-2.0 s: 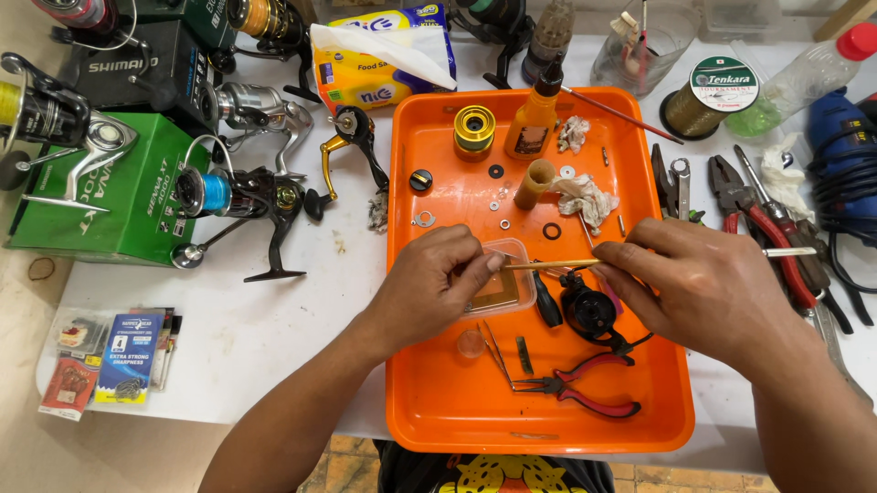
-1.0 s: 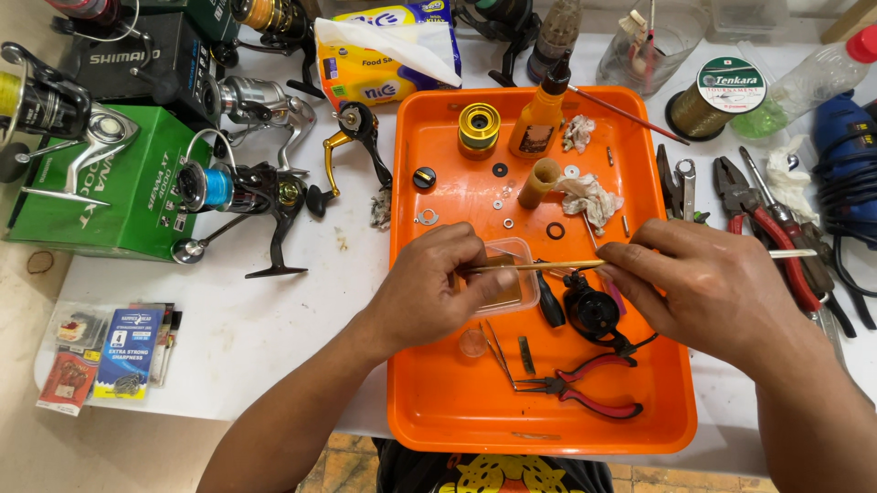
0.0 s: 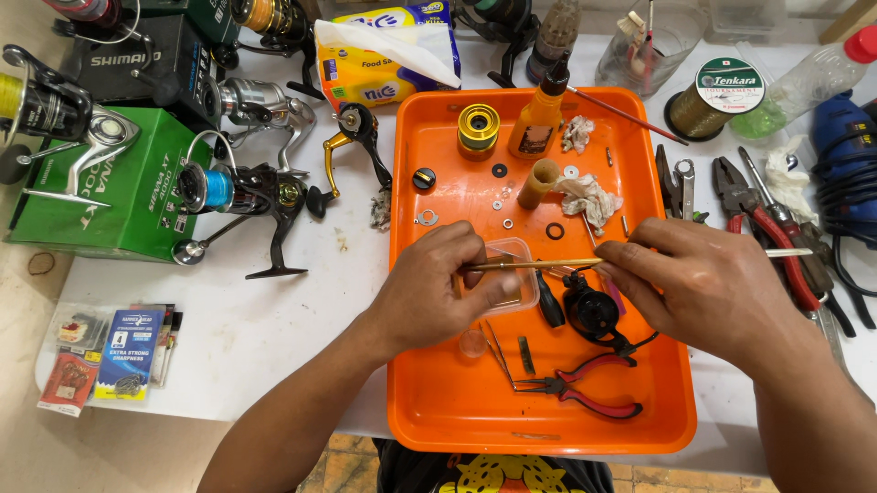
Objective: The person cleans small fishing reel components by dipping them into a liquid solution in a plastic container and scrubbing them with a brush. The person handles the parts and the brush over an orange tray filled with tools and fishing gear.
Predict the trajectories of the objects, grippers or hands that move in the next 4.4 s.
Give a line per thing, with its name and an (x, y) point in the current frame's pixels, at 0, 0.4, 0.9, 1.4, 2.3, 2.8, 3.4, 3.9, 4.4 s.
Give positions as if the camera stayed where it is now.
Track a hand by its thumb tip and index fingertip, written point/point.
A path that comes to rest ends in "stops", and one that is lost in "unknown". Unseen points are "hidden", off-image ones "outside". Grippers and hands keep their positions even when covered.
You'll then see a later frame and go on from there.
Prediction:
left hand: (513, 280)/(465, 284) (503, 261)/(462, 285) (504, 277)/(466, 281) (520, 291)/(469, 281) (503, 259)/(474, 275) (511, 290)/(470, 276) (506, 269)/(475, 275) (520, 290)/(467, 279) (503, 259)/(476, 277)

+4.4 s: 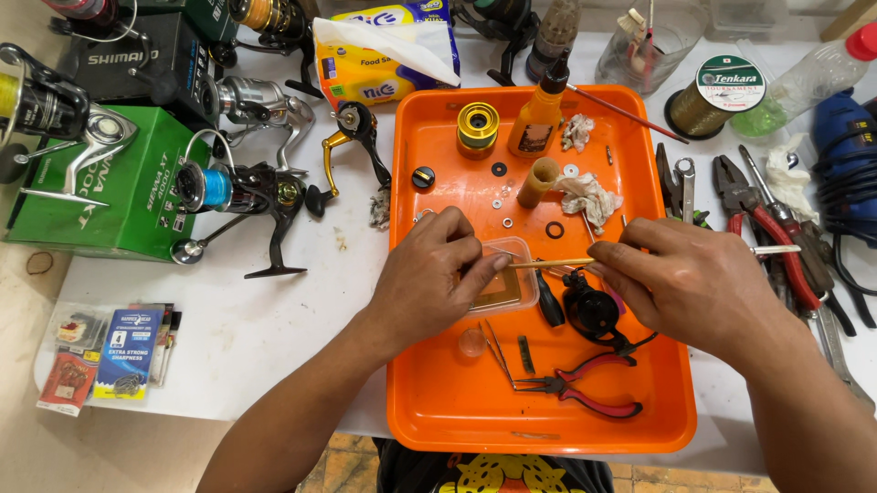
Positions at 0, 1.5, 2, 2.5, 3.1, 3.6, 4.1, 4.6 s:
thin wooden-handled paintbrush: (582, 262) (617, 270) (607, 266) (572, 257) (560, 257) stops
left hand: (502, 258)/(475, 276) (493, 276)/(479, 272) (500, 265)/(472, 267) (491, 238)/(452, 262) (486, 241)/(453, 251) (480, 233)/(455, 261) (485, 239)/(462, 240) (477, 255)/(465, 239)
right hand: (602, 267)/(599, 255) (611, 253)/(603, 264) (603, 256)/(600, 259) (576, 258)/(585, 246) (570, 260)/(572, 245) (563, 267)/(570, 252) (567, 261)/(569, 246) (573, 259)/(574, 245)

